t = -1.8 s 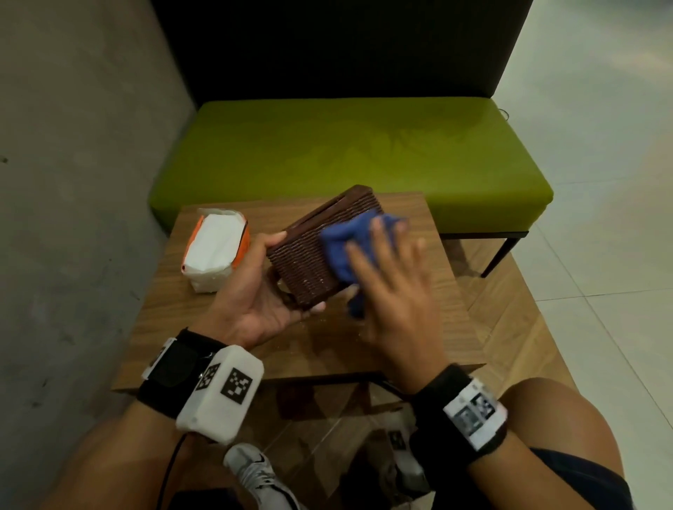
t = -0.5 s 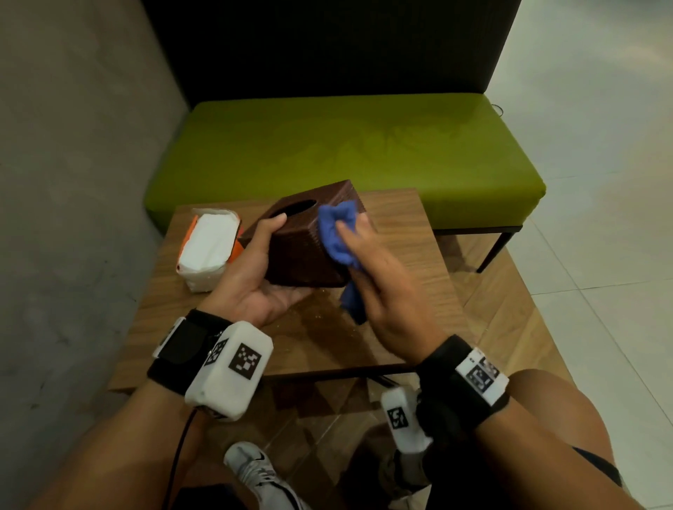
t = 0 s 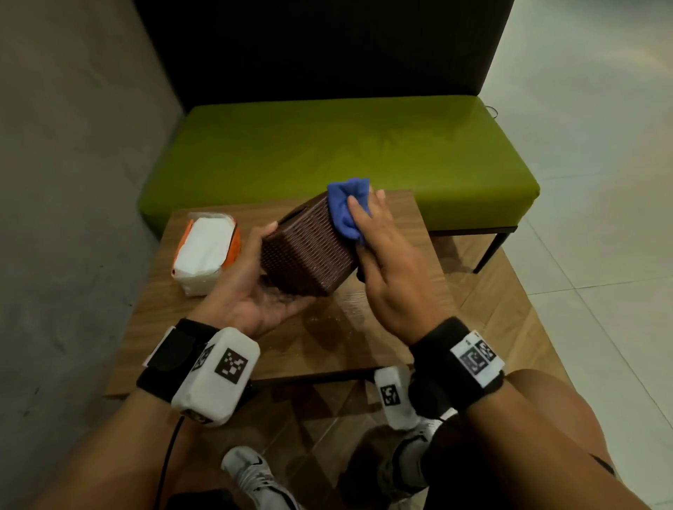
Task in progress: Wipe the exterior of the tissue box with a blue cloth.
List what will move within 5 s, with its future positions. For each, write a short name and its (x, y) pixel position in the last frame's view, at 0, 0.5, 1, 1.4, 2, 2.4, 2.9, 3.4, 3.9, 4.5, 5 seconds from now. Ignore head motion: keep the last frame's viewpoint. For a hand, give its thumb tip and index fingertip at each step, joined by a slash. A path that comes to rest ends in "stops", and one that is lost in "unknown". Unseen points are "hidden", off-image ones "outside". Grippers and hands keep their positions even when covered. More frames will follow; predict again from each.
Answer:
brown woven tissue box: (312, 245) (320, 238) (326, 230) (323, 243) (342, 250) (331, 253) (337, 268) (335, 271) (336, 265) (332, 264) (330, 261)
brown gridded box lid: hidden hidden hidden hidden (352, 289) (350, 267) (337, 268) (336, 270) (338, 265) (338, 264) (332, 260)
blue cloth: (348, 208) (315, 230) (301, 256) (366, 204) (395, 207) (393, 209) (345, 223) (345, 202) (357, 183) (339, 180) (356, 175)
left hand: (285, 222)/(301, 258) (309, 264)/(294, 273) (295, 254)/(313, 276) (286, 215)/(313, 265) (324, 288)/(300, 256) (316, 297)/(302, 265) (295, 281)/(303, 284) (294, 279)/(303, 279) (305, 276)/(304, 273) (301, 279)/(304, 266) (289, 271)/(298, 264)
right hand: (363, 244)/(357, 199) (331, 280)/(313, 224) (334, 301)/(304, 251) (379, 237)/(373, 195) (411, 226)/(399, 198) (411, 219)/(401, 193) (356, 273)/(339, 234) (351, 237)/(341, 211) (370, 211)/(357, 187) (353, 206)/(342, 191) (359, 217)/(357, 174)

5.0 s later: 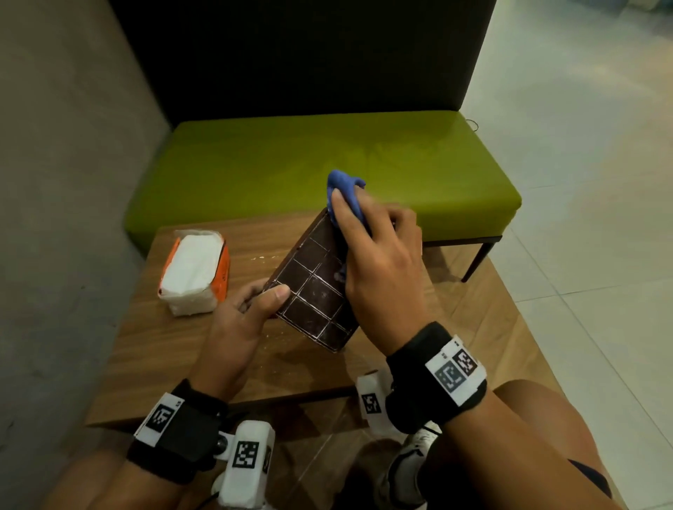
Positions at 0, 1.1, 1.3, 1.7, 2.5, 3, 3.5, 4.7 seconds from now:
brown woven tissue box: (321, 279) (315, 238) (308, 230) (314, 228) (307, 222) (303, 247) (308, 243) (309, 237)
brown gridded box lid: (323, 278) (316, 234) (307, 226) (314, 225) (308, 220) (304, 245) (309, 242) (310, 235)
blue cloth: (345, 195) (366, 201) (335, 226) (348, 208) (349, 179) (340, 217) (326, 242) (347, 207)
left hand: (279, 291)/(289, 282) (269, 262)/(291, 259) (258, 252)/(277, 246) (266, 255)/(290, 252) (267, 253)/(292, 254) (261, 274)/(283, 271) (269, 266)/(290, 264) (270, 267)/(289, 267)
right hand: (349, 236)/(346, 193) (382, 228)/(366, 204) (351, 255)/(339, 235) (361, 236)/(350, 216) (364, 211)/(353, 190) (356, 247)/(344, 226) (348, 267)/(334, 249) (362, 235)/(350, 213)

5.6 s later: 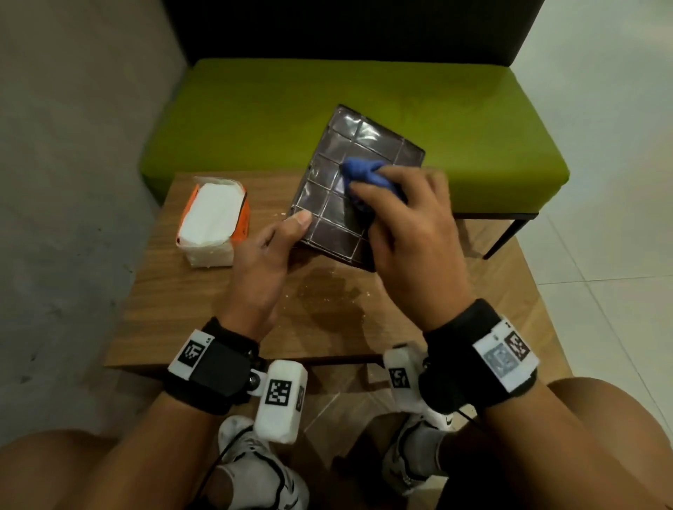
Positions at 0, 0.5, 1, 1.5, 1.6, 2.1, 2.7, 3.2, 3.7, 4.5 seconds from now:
brown woven tissue box: (353, 189) (333, 213) (335, 188) (346, 196) (356, 201) (341, 199) (351, 244) (329, 222) (316, 199) (318, 191)
brown gridded box lid: (354, 187) (335, 210) (335, 184) (350, 194) (357, 198) (344, 196) (355, 243) (334, 210) (317, 193) (320, 183)
blue cloth: (363, 176) (388, 168) (371, 197) (399, 162) (350, 187) (379, 149) (380, 162) (342, 219) (361, 175) (334, 207)
left hand: (303, 214)/(317, 220) (286, 232)/(308, 228) (286, 214)/(303, 212) (304, 217)/(309, 228) (306, 219)/(311, 227) (300, 225)/(309, 226) (313, 212)/(322, 216) (299, 199)/(301, 210) (289, 191)/(292, 192) (281, 187)/(283, 190)
right hand: (381, 211)/(367, 186) (391, 209)/(383, 183) (372, 232)/(367, 205) (412, 198)/(402, 163) (373, 215)/(357, 189) (393, 181)/(378, 155) (397, 192)/(382, 158) (363, 260)/(344, 230) (369, 207)/(355, 189) (359, 237)/(342, 220)

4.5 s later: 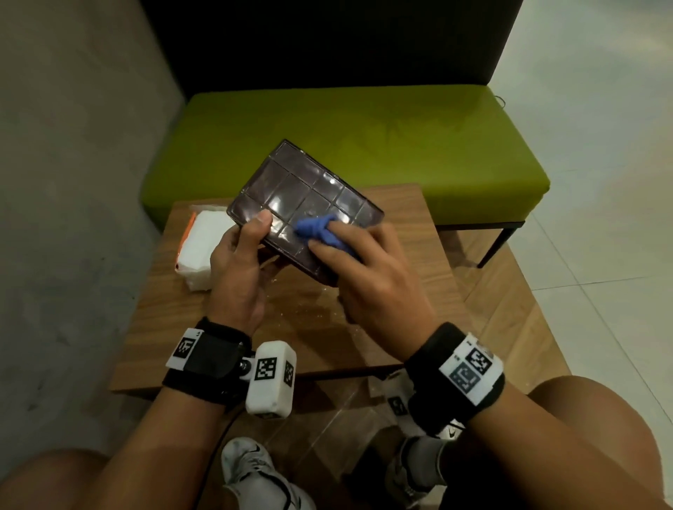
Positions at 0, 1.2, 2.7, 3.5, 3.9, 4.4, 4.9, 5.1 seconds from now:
brown woven tissue box: (304, 216) (299, 214) (290, 220) (305, 224) (297, 218) (308, 211) (307, 209) (314, 218)
brown gridded box lid: (305, 208) (301, 206) (290, 208) (297, 206) (295, 199) (308, 194) (309, 199) (316, 207)
blue cloth: (318, 230) (349, 191) (351, 206) (369, 201) (330, 228) (302, 250) (322, 225) (334, 196)
left hand: (268, 214)/(272, 216) (262, 215)/(274, 214) (249, 217)/(261, 216) (266, 216)/(287, 227) (265, 216)/(283, 236) (289, 213)/(305, 230) (289, 215)/(271, 225) (297, 219)/(281, 223)
right hand: (341, 256)/(326, 241) (376, 205)/(365, 189) (383, 218)/(365, 209) (382, 214)/(371, 194) (351, 251)/(338, 236) (317, 264)/(308, 255) (339, 236)/(328, 226) (350, 204)/(339, 196)

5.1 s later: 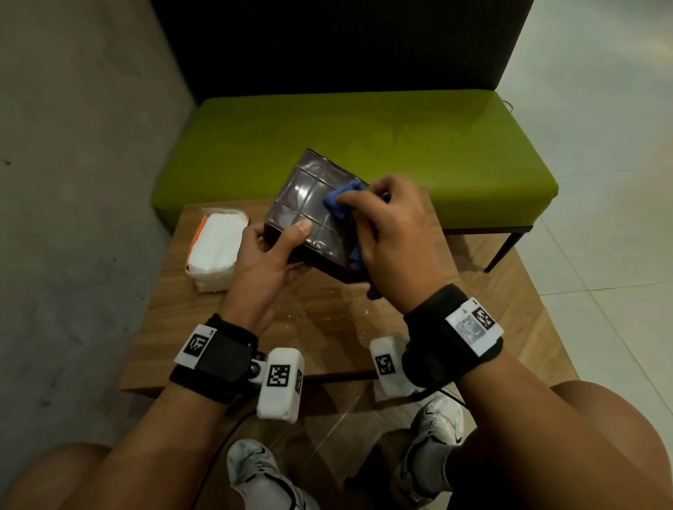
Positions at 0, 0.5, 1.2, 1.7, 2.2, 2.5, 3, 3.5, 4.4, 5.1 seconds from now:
brown woven tissue box: (323, 221) (311, 218) (321, 245) (336, 235) (317, 223) (303, 229) (303, 232) (314, 241) (330, 244) (307, 226)
brown gridded box lid: (325, 210) (313, 210) (306, 225) (338, 223) (319, 217) (304, 223) (305, 225) (316, 235) hidden (310, 260)
blue cloth: (344, 200) (348, 221) (293, 179) (312, 231) (337, 263) (393, 287) (416, 262) (403, 282) hidden hidden
left hand: (307, 222)/(291, 226) (280, 218)/(271, 220) (316, 249)/(288, 234) (291, 230)/(290, 235) (270, 221)/(274, 228) (260, 226)/(264, 234) (260, 230)/(268, 235) (274, 234)/(271, 243) (351, 284)/(339, 237) (262, 233)/(277, 233)
right hand: (360, 208)/(349, 200) (365, 238)/(350, 228) (309, 195)/(300, 182) (332, 250)/(312, 237) (360, 278)/(337, 268) (390, 264)/(390, 248) (427, 281)/(417, 265) (414, 288)/(412, 273) (340, 223)/(341, 243) (374, 203)/(363, 263)

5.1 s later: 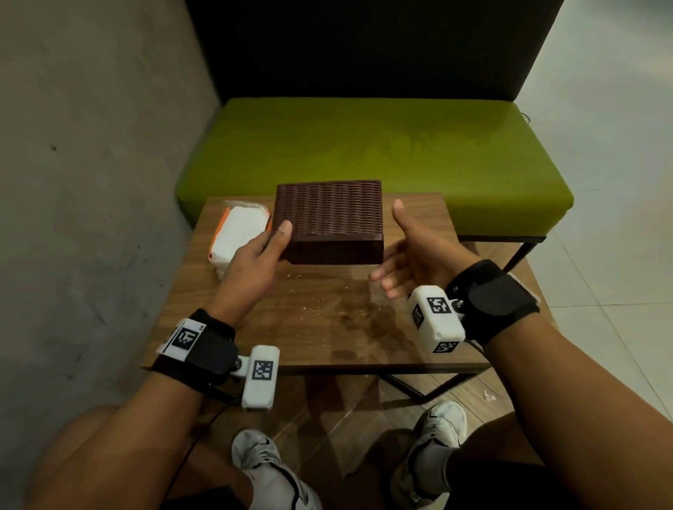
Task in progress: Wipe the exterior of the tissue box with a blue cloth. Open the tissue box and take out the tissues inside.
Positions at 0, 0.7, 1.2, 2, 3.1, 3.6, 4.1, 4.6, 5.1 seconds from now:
brown woven tissue box: (329, 221) (336, 256) (334, 253) (326, 255) stops
brown gridded box lid: (330, 252) (336, 244) (334, 239) (333, 231) (331, 320) stops
left hand: (288, 223)/(300, 226) (303, 241)/(298, 267) (292, 247)/(301, 248) (296, 240)/(302, 229) (292, 338)/(281, 322) (294, 328)/(282, 316) (232, 234)/(234, 236) (236, 238)/(223, 234) (236, 235)/(224, 229)
right hand: (395, 202)/(379, 260) (378, 248)/(379, 285) (381, 251)/(373, 248) (379, 251)/(371, 235) (376, 322)/(381, 316) (366, 312)/(376, 317) (303, 260)/(310, 264) (253, 207)/(239, 209) (252, 226)/(250, 219)

